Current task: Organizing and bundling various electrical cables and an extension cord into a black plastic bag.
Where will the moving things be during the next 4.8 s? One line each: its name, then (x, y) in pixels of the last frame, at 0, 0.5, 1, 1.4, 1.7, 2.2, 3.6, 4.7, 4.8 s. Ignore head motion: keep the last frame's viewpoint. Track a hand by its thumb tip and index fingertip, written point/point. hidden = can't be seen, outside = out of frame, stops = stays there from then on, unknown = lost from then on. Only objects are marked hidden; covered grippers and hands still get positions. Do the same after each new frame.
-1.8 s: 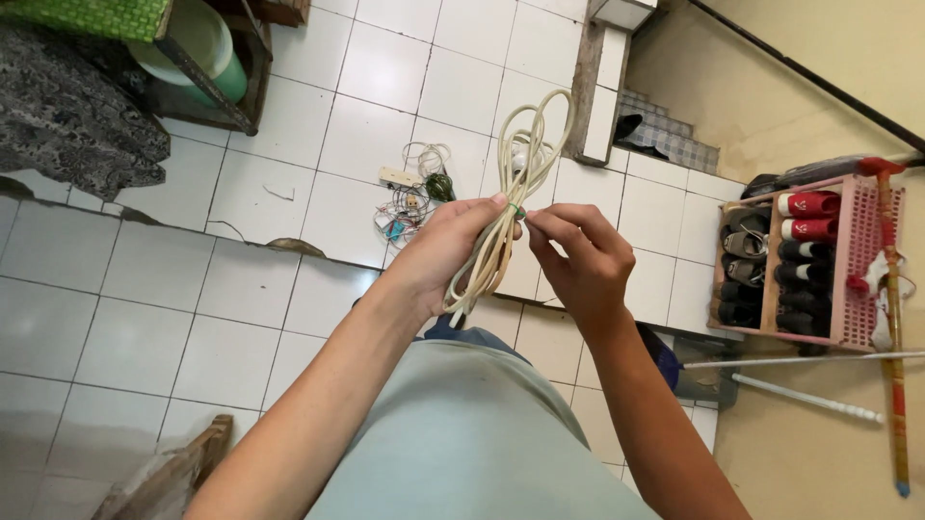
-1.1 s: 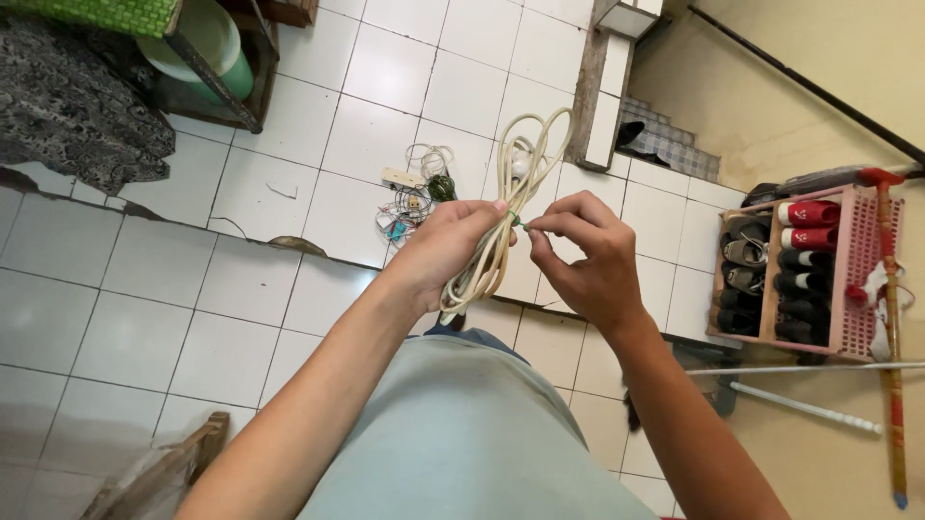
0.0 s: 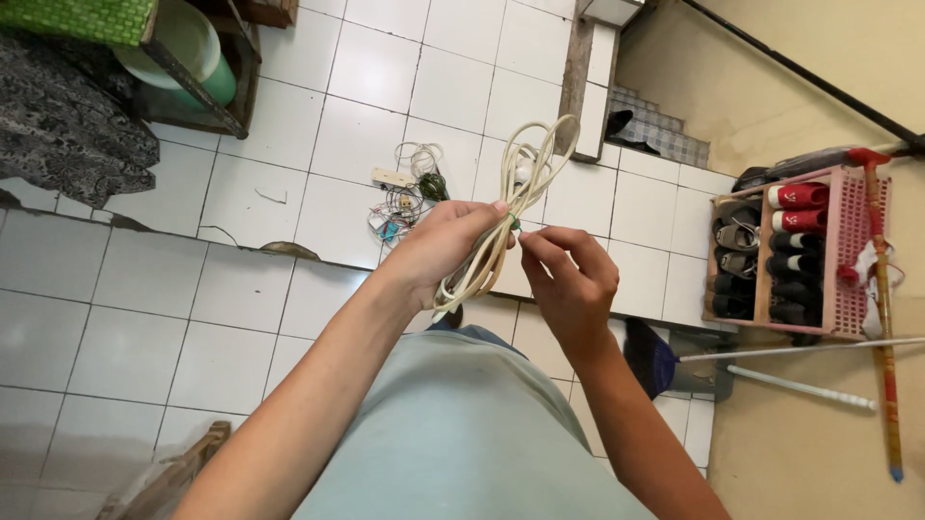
cream extension cord with power strip: (504, 220) (505, 225) (520, 224) (502, 226) (507, 226) (522, 219) (533, 235) (441, 271) (402, 301)
green twist tie: (516, 227) (515, 230) (515, 246) (510, 239) (514, 242) (512, 249) (520, 260) (445, 289) (412, 313)
left hand: (505, 203)/(509, 241) (504, 210)/(513, 240) (505, 230)/(522, 239) (496, 223)/(510, 239) (502, 228)/(511, 244) (500, 231)/(506, 227) (510, 247)/(517, 240) (424, 297)/(429, 282) (388, 321)/(389, 304)
right hand: (527, 239)/(530, 231) (522, 240)/(529, 238) (532, 258)/(533, 268) (519, 260)/(526, 247) (528, 249)/(532, 250) (522, 258)/(516, 267) (534, 266)/(533, 269) (459, 297)/(450, 305) (428, 317)/(419, 326)

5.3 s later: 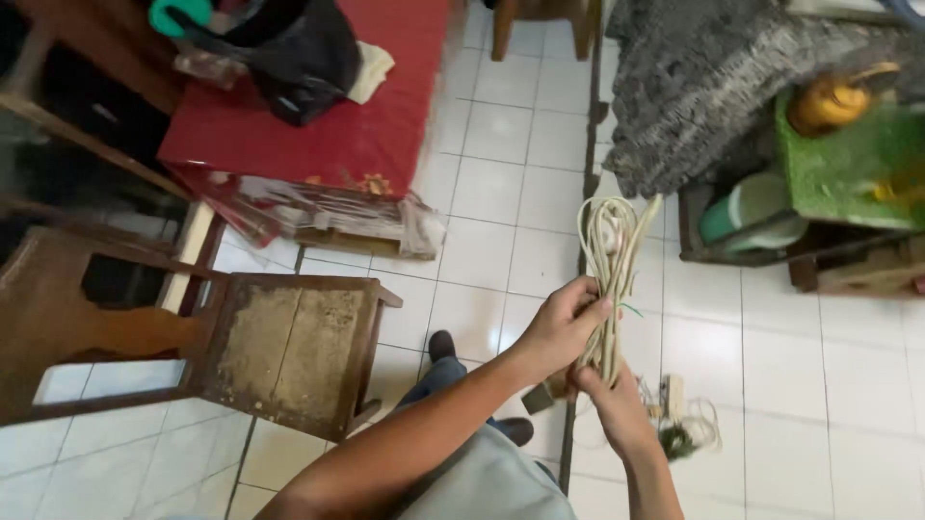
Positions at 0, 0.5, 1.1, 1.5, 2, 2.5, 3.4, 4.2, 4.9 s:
cream extension cord with power strip: (607, 296) (330, 170) outside outside outside outside outside outside outside
black plastic bag: (296, 55) (296, 55) (296, 55) (296, 55) (296, 55) (260, 31) outside outside outside
left hand: (609, 303)/(613, 304) (399, 211)/(417, 214) (330, 108)/(332, 95) (314, 36)/(295, 13) outside outside outside outside (196, 19)/(191, 13)
right hand: (596, 359)/(583, 357) (477, 279)/(487, 282) (339, 47)/(348, 62) (305, 2)/(314, 6) (363, 21)/(374, 19) (314, 15)/outside outside (274, 7)/(293, 39) outside

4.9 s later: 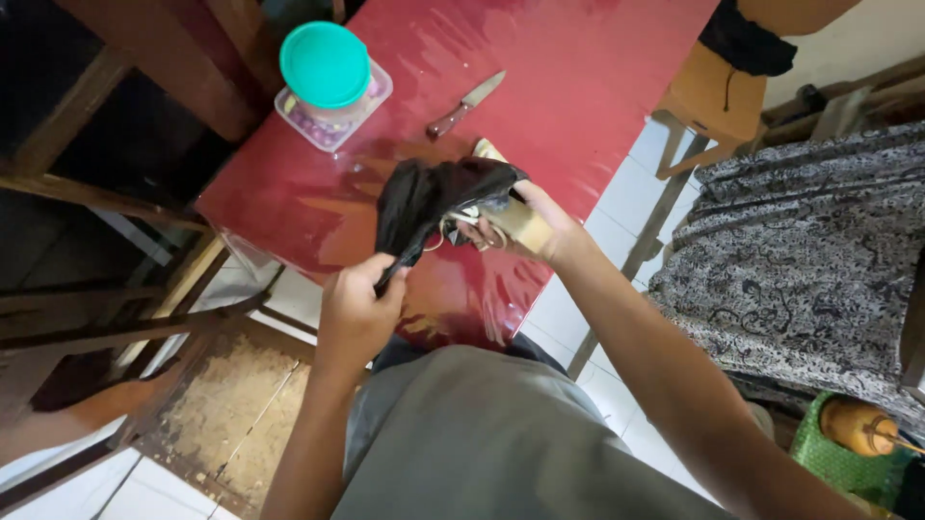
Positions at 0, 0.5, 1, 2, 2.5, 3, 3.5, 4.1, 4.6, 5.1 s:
cream extension cord with power strip: (506, 225) (528, 265) (607, 274) (490, 276) (489, 263) (489, 254) (420, 226) (418, 264) (414, 249) (489, 197)
black plastic bag: (431, 202) (443, 233) (430, 217) (401, 233) (401, 255) (446, 233) (453, 243) (471, 235) (459, 260) (486, 237)
left hand: (404, 266)/(397, 246) (379, 227)/(380, 243) (340, 196)/(361, 181) (453, 264)/(476, 241) (498, 299)/(507, 300) (443, 280)/(477, 262) (370, 226)/(400, 206) (403, 236)/(426, 220) (356, 219)/(377, 208) (424, 218)/(421, 224)
right hand: (503, 173)/(468, 178) (561, 233)/(517, 248) (678, 290)/(587, 237) (500, 228)/(477, 255) (453, 276)/(434, 248) (468, 215)/(448, 216) (487, 206)/(477, 216) (435, 268)/(415, 241) (465, 269)/(439, 248) (547, 239)/(576, 217)

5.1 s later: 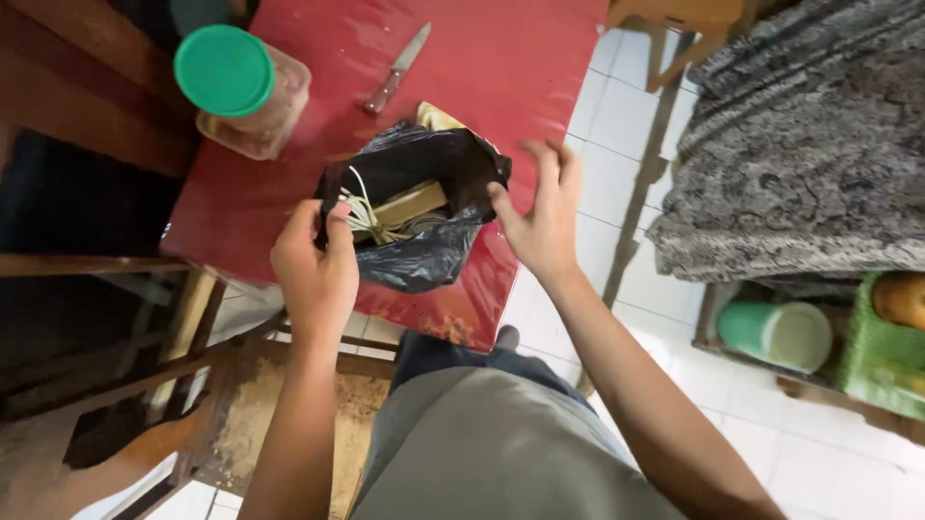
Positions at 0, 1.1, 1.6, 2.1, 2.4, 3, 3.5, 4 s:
black plastic bag: (413, 207) (442, 168) (443, 174) hidden hidden hidden hidden hidden
coiled green extension cord: hidden (677, 490) (677, 490) (677, 490) (677, 490) (677, 490) (677, 490) outside
left hand: (339, 205)/(343, 211) (363, 170)/(368, 150) (542, 284)/(550, 262) (723, 479)/(725, 464) outside outside (724, 516)/(720, 515) (696, 519)/(690, 517)
right hand: (485, 189)/(508, 157) (544, 164)/(546, 148) (622, 317)/(625, 297) outside outside outside outside outside

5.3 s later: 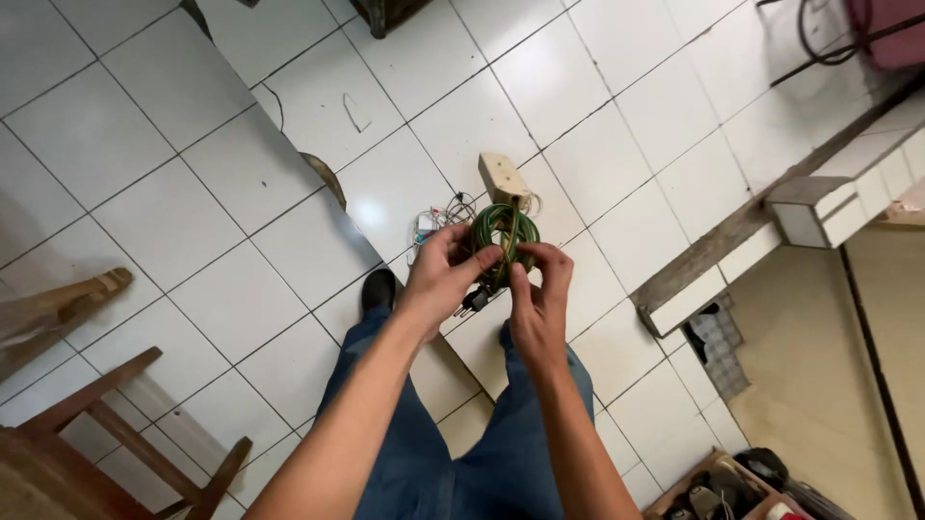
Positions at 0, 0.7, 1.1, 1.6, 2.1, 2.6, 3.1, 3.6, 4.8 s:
coiled green extension cord: (504, 238) (536, 231) (542, 214) (544, 205) (548, 183) (549, 192) (551, 194) (554, 210) (569, 259)
left hand: (497, 247)/(488, 232) (529, 244)/(537, 236) (562, 233)/(553, 218) (562, 225)/(552, 200) (568, 196)/(551, 182) (564, 209)/(551, 189) (559, 199)/(549, 190) (527, 229)/(522, 226) (585, 216)/(580, 219)
right hand: (520, 263)/(542, 241) (562, 247)/(561, 250) (559, 241)/(551, 247) (583, 235)/(577, 242) (576, 232)/(576, 222) (557, 255)/(563, 229) (604, 240)/(592, 233) (595, 240)/(602, 219) (622, 243)/(637, 239)

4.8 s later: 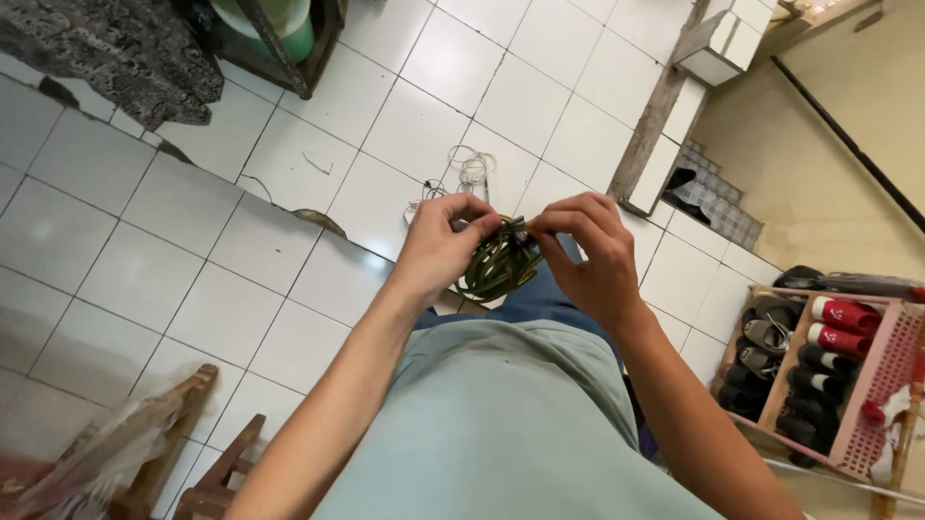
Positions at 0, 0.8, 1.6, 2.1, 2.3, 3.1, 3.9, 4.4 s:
coiled green extension cord: (500, 260) (503, 266) (509, 234) (521, 239) (519, 242) (555, 240) (524, 198) (474, 169)
left hand: (498, 218)/(500, 221) (469, 216)/(461, 216) (493, 244)/(489, 214) (483, 258)/(497, 248) (475, 231)/(480, 238) (414, 216)/(434, 222) (511, 236)/(519, 205) (447, 176)/(459, 183)
right hand: (533, 233)/(537, 227) (527, 278)/(526, 229) (522, 244)/(535, 221) (539, 233)/(542, 221) (543, 228)/(547, 219) (583, 230)/(584, 220) (562, 206)/(558, 160) (543, 218)/(533, 225)

